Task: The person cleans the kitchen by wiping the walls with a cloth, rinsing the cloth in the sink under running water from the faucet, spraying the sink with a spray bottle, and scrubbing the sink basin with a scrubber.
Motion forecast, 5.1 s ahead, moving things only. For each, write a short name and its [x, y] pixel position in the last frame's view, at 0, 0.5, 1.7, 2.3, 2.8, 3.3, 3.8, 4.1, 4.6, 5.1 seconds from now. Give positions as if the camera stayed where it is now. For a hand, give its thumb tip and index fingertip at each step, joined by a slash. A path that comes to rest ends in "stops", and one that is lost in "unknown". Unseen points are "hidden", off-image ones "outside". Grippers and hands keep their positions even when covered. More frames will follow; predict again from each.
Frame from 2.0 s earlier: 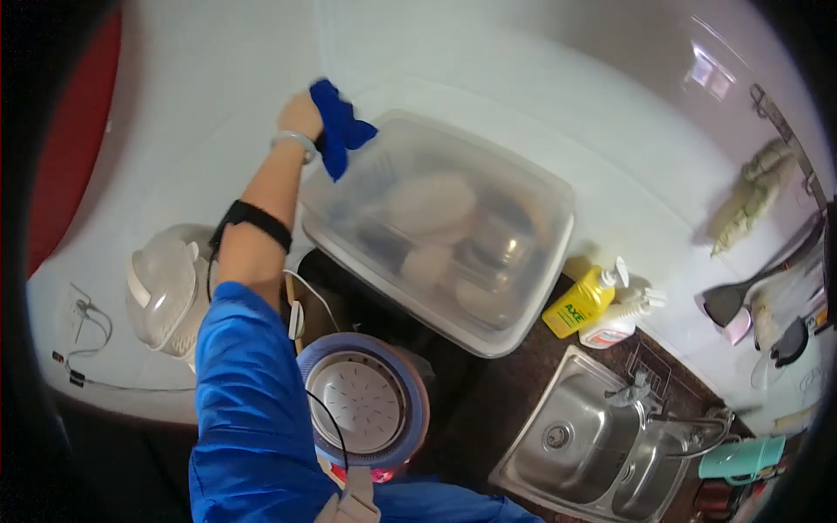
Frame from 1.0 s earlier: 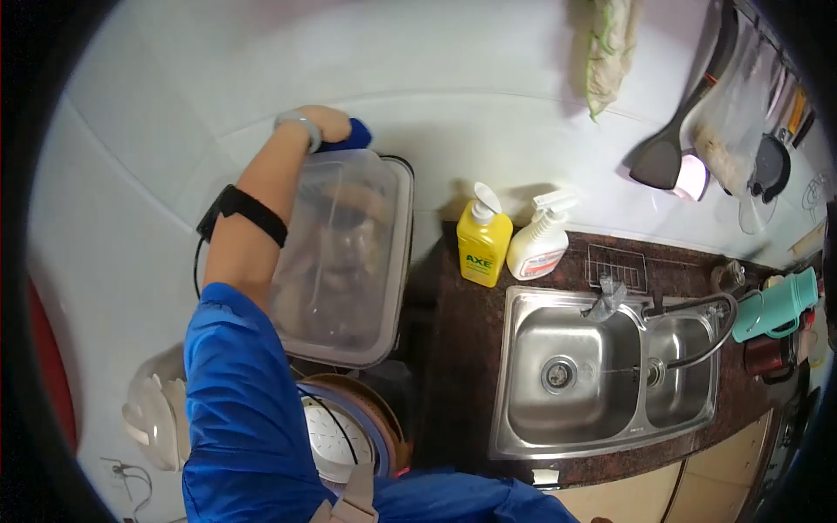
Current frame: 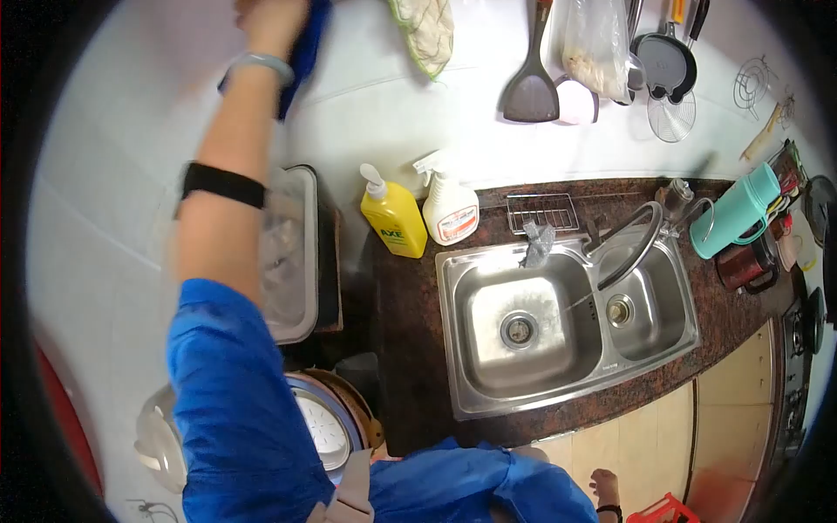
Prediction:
blue cloth: [303, 50] [384, 122] [513, 170] [465, 206] [403, 142] [471, 223] [472, 393] [572, 314] [584, 308] [583, 294]
white spray bottle: [450, 205] [450, 205] [463, 196] [455, 284] [430, 329] [394, 297] [463, 208] stops
curved metal faucet: [641, 230] [641, 230] [641, 230] [641, 230] [641, 230] [641, 230] [641, 230] [641, 230] [625, 227] [598, 200]
left hand: outside [389, 129]/[419, 126] [456, 214]/[430, 188] [444, 302]/[423, 276] [421, 343]/[398, 315] [402, 320]/[373, 295] [467, 223]/[446, 195] [462, 211]/[444, 185] [567, 294]/[572, 293] [579, 290]/[578, 284]
right hand: [595, 473]/[594, 473] [587, 498]/[585, 497] [522, 158]/[518, 150] [455, 223]/[447, 207] [414, 166]/[386, 156] [469, 232]/[472, 226] [485, 392]/[486, 384] [572, 327]/[580, 321] [613, 235]/[609, 233] [598, 232]/[593, 244]

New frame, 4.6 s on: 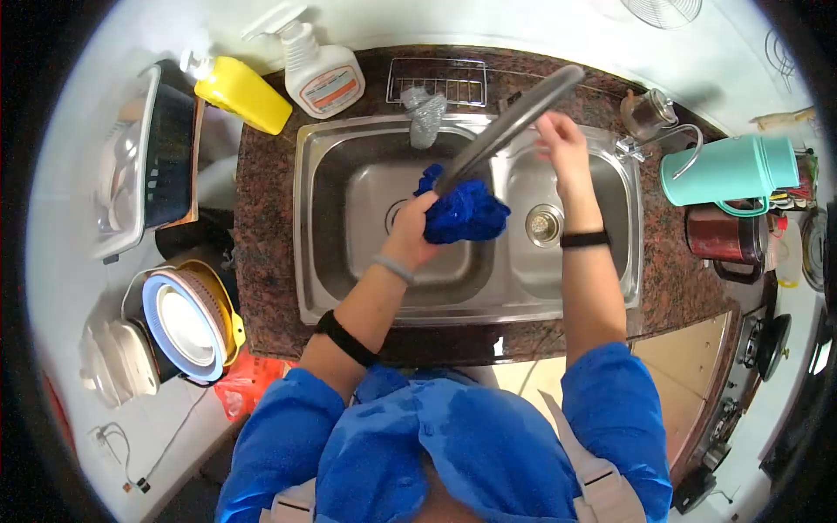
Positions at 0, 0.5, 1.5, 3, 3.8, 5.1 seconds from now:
blue cloth: [464, 213] [462, 195] [516, 165] [563, 171] [593, 268] [525, 272]
curved metal faucet: [530, 107] [548, 99] stops
left hand: [439, 190]/[451, 190] [452, 188]/[459, 178] [457, 193]/[455, 175] [405, 230]/[401, 210] [424, 215]/[424, 201] [429, 221]/[432, 211]
right hand: [530, 123]/[527, 119] [522, 119]/[514, 132] [525, 157]/[517, 148] [586, 162]/[590, 163] [584, 272]/[585, 268] [510, 266]/[512, 250]

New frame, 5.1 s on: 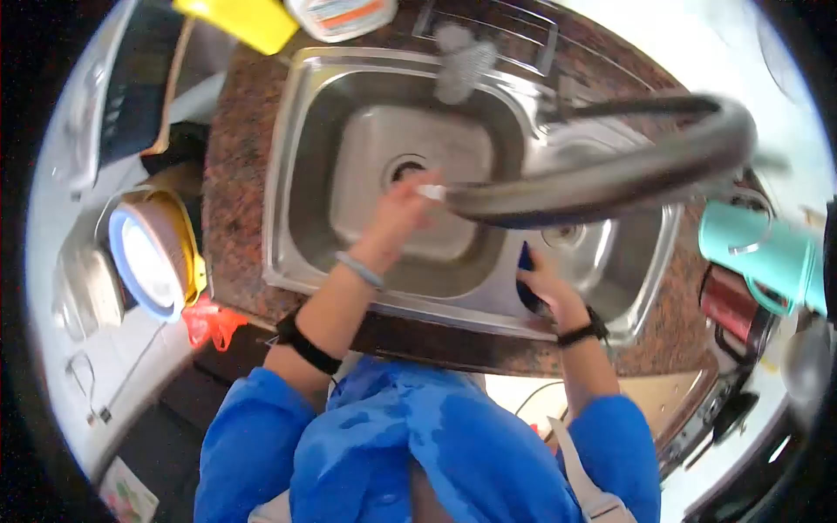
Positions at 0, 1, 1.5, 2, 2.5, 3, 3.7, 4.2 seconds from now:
blue cloth: [527, 277] [363, 102] [463, 244] [494, 178] [401, 171] [443, 221] [365, 228] [427, 152]
gray mesh scrubber: [460, 63] [460, 63] [385, 221] [400, 166] [423, 95] [453, 15] stops
left hand: [432, 196]/[439, 183] [235, 223]/[239, 198] [386, 227]/[401, 201] [376, 242]/[385, 236] [453, 30]/outside [417, 190]/[422, 176] [401, 267]/[397, 265] [410, 134]/[446, 144]
right hand: [512, 266]/[519, 247] [344, 99]/[355, 90] [459, 230]/[455, 221] [470, 218]/[471, 203] [409, 188]/[405, 170] [445, 179]/[457, 168] [505, 277]/[507, 264] [489, 242]/[502, 216]

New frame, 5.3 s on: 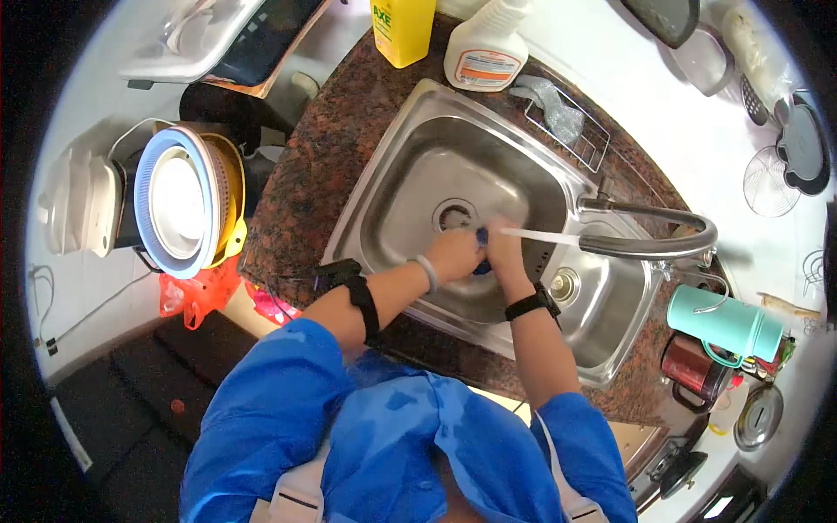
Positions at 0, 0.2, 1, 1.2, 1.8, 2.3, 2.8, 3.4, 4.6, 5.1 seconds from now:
blue cloth: [483, 248] [480, 220] [357, 111] stops
white spray bottle: [487, 51] [487, 51] [502, 93] [500, 248] [484, 268] [476, 259] [493, 285] [488, 364] [638, 368] [624, 409]
left hand: [484, 253]/[476, 247] [477, 214]/[459, 199] [489, 124]/[480, 70] [460, 264]/[487, 209] [379, 260]/[383, 227] [316, 256]/[317, 235] [317, 255]/[318, 237] [317, 277]/[314, 256] [324, 269]/[323, 253] [323, 268]/[323, 253]
right hand: [485, 225]/[485, 227] [542, 210]/[534, 215] [599, 244]/[601, 227] [532, 269]/[549, 203] [546, 231]/[549, 230] [537, 211]/[546, 211] [503, 202]/[506, 197] [440, 339]/[445, 317] [642, 321]/[652, 311] [614, 382]/[618, 374]

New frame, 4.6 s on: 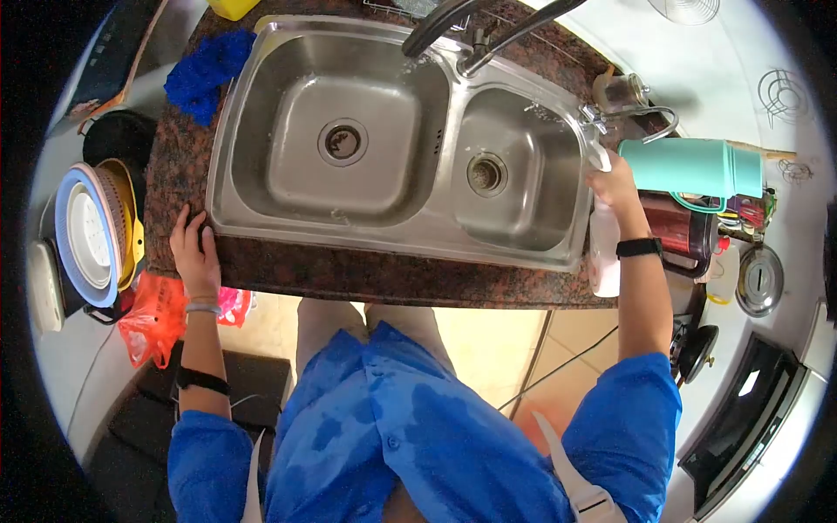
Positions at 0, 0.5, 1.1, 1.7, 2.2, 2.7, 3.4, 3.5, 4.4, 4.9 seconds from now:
white spray bottle: [603, 233] [605, 287] [563, 302] [528, 307] [529, 313] [563, 188] [500, 143] [496, 152] [515, 175] [522, 186]
right hand: [586, 174]/[594, 161] [580, 257]/[581, 247] [527, 274]/[528, 262] [485, 291]/[489, 277] [495, 297]/[496, 278] [529, 134]/[534, 113] [493, 131]/[510, 109] [489, 139]/[507, 122] [507, 142]/[510, 128] [501, 186]/[497, 167]

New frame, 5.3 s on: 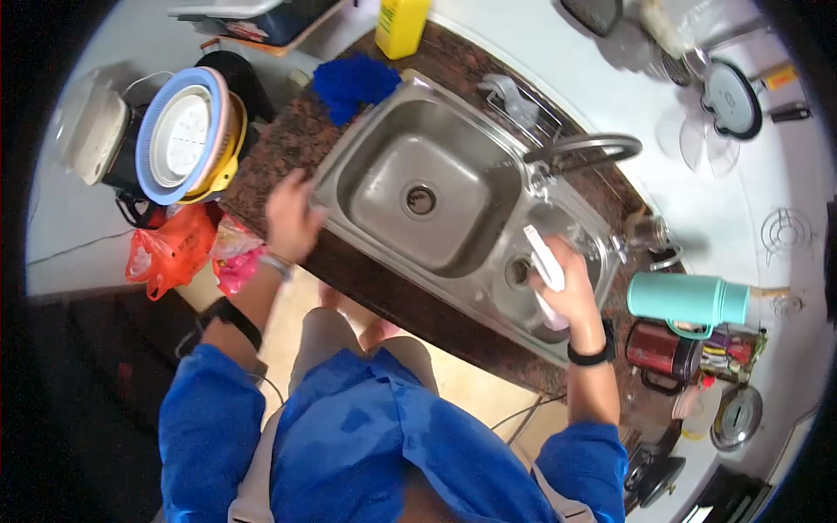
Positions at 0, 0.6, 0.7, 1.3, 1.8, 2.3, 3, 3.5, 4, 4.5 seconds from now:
white spray bottle: [548, 277] [338, 121] [356, 96] [468, 45] [461, 43] stops
gray mesh scrubber: [511, 99] [511, 99] [511, 99] [489, 176] [496, 158] [534, 165] [551, 207] [562, 186] [560, 207] [567, 244]
left hand: [325, 215]/[320, 187] [347, 122]/[336, 78] [360, 91]/[345, 47] [479, 27]/[462, 4] [394, 68]/[395, 34] [383, 93]/[394, 68] [393, 176]/[408, 152] [411, 274]/[419, 255] [387, 259]/[391, 243] [388, 257]/[395, 245]
right hand: [533, 268]/[536, 250] [375, 52]/[366, 59] [445, 60]/[453, 56] [503, 178]/[508, 175] [490, 141]/[497, 147] [494, 144]/[526, 142] [540, 209]/[545, 189] [552, 216]/[550, 192] [567, 208]/[578, 208] [581, 244]/[572, 231]

